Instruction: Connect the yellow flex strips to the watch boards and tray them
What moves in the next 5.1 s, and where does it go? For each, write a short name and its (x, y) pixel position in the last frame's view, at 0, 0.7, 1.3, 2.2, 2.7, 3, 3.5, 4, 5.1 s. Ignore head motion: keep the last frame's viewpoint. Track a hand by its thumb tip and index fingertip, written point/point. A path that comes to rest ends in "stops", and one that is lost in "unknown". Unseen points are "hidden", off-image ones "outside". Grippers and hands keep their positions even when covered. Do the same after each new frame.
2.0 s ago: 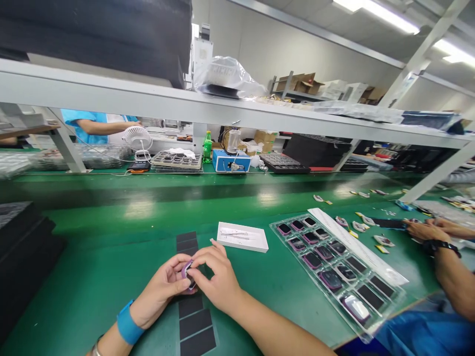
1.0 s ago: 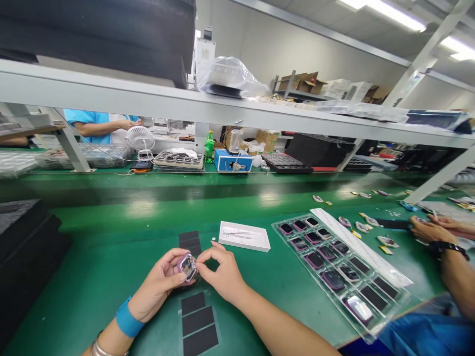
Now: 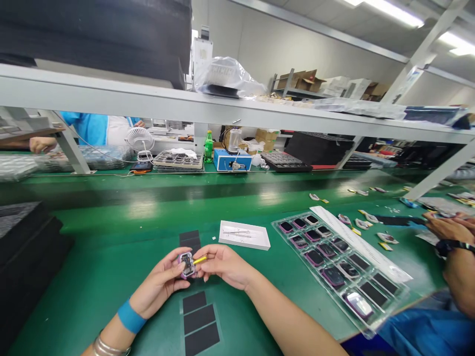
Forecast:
purple watch case with yellow strip: (187, 264) (179, 261) (178, 254) (182, 261) (185, 267) (184, 268) (186, 272) (189, 272) (183, 263)
left hand: (187, 264)/(190, 250) (186, 254)/(187, 247) (181, 248)/(181, 238) (188, 252)/(188, 244) (193, 258)/(194, 250) (193, 259)/(194, 251) (194, 262)/(195, 253) (197, 268)/(199, 262) (189, 262)/(191, 245)
right hand: (200, 264)/(195, 260) (200, 248)/(196, 248) (194, 257)/(193, 257) (197, 254)/(198, 255) (189, 267)/(195, 260) (189, 267)/(193, 263) (190, 264)/(191, 248) (191, 257)/(188, 258) (186, 265)/(186, 242)

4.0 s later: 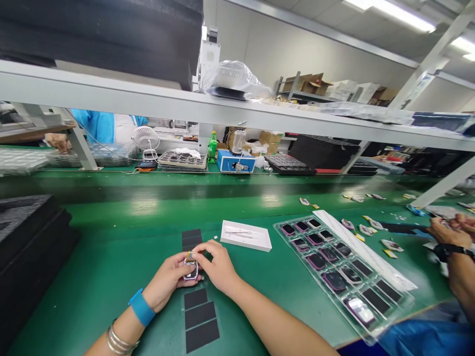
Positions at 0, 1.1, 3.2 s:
purple watch case with yellow strip: (191, 269) (186, 260) hidden
left hand: (199, 265)/(201, 259) (191, 259)/(194, 243) unknown
right hand: (194, 254)/(191, 256) (189, 261)/(189, 240) (287, 200)/(292, 197)

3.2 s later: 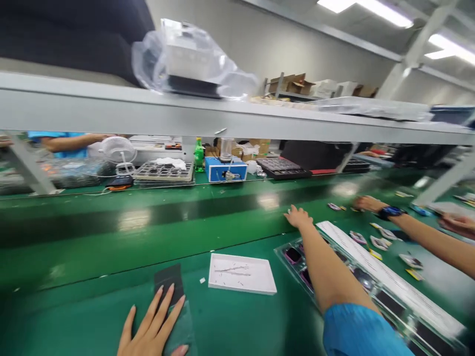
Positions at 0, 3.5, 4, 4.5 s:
right hand: (286, 213)/(291, 208) (225, 277)/(221, 274) (222, 276)/(216, 274) (191, 311)/(188, 306)

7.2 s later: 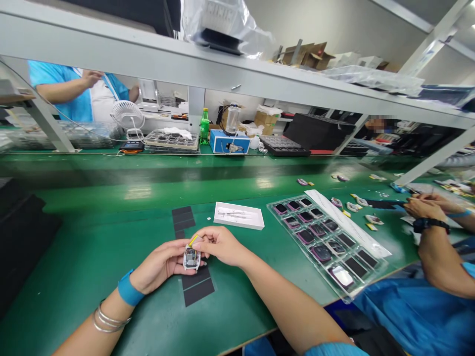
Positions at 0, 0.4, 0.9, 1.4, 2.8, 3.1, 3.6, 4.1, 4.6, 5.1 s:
white watch case with yellow strip: (191, 258) (192, 258) (191, 259) (192, 259) (182, 250) (183, 249) (183, 252) stops
left hand: (189, 246)/(202, 243) (190, 248)/(203, 243) (194, 247)/(204, 244) (198, 249)/(203, 240) (188, 242)/(190, 238) (188, 241)/(190, 238) (190, 242)/(192, 239) stops
right hand: (192, 246)/(189, 245) (193, 246)/(190, 245) (191, 248)/(189, 247) (191, 246)/(187, 244) (199, 254)/(198, 258) (201, 254)/(200, 260) (195, 248)/(196, 250) (192, 256)/(193, 252) stops

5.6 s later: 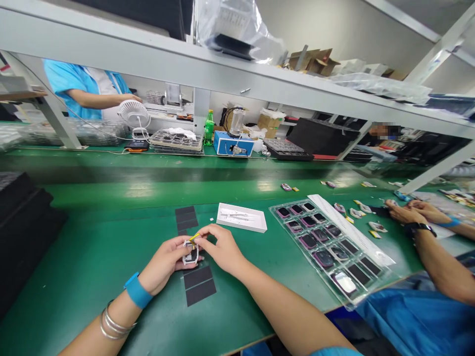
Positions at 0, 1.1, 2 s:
white watch case with yellow strip: (191, 252) (191, 243) (119, 207)
left hand: (198, 246)/(201, 242) (191, 240)/(197, 229) (121, 209)/(118, 188)
right hand: (197, 239)/(196, 239) (194, 247)/(190, 237) (197, 238)/(198, 218)

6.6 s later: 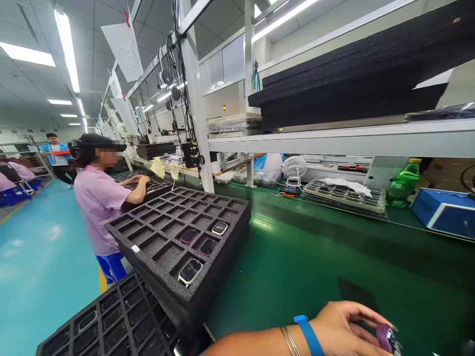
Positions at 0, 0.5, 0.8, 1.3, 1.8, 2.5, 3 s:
purple watch case with yellow strip: (389, 340) (388, 339) (384, 336) (400, 355) (400, 353) outside outside
left hand: outside/(389, 329) outside/(389, 328) outside/(386, 324) outside/(403, 335) outside/(405, 338) outside/(415, 349) outside

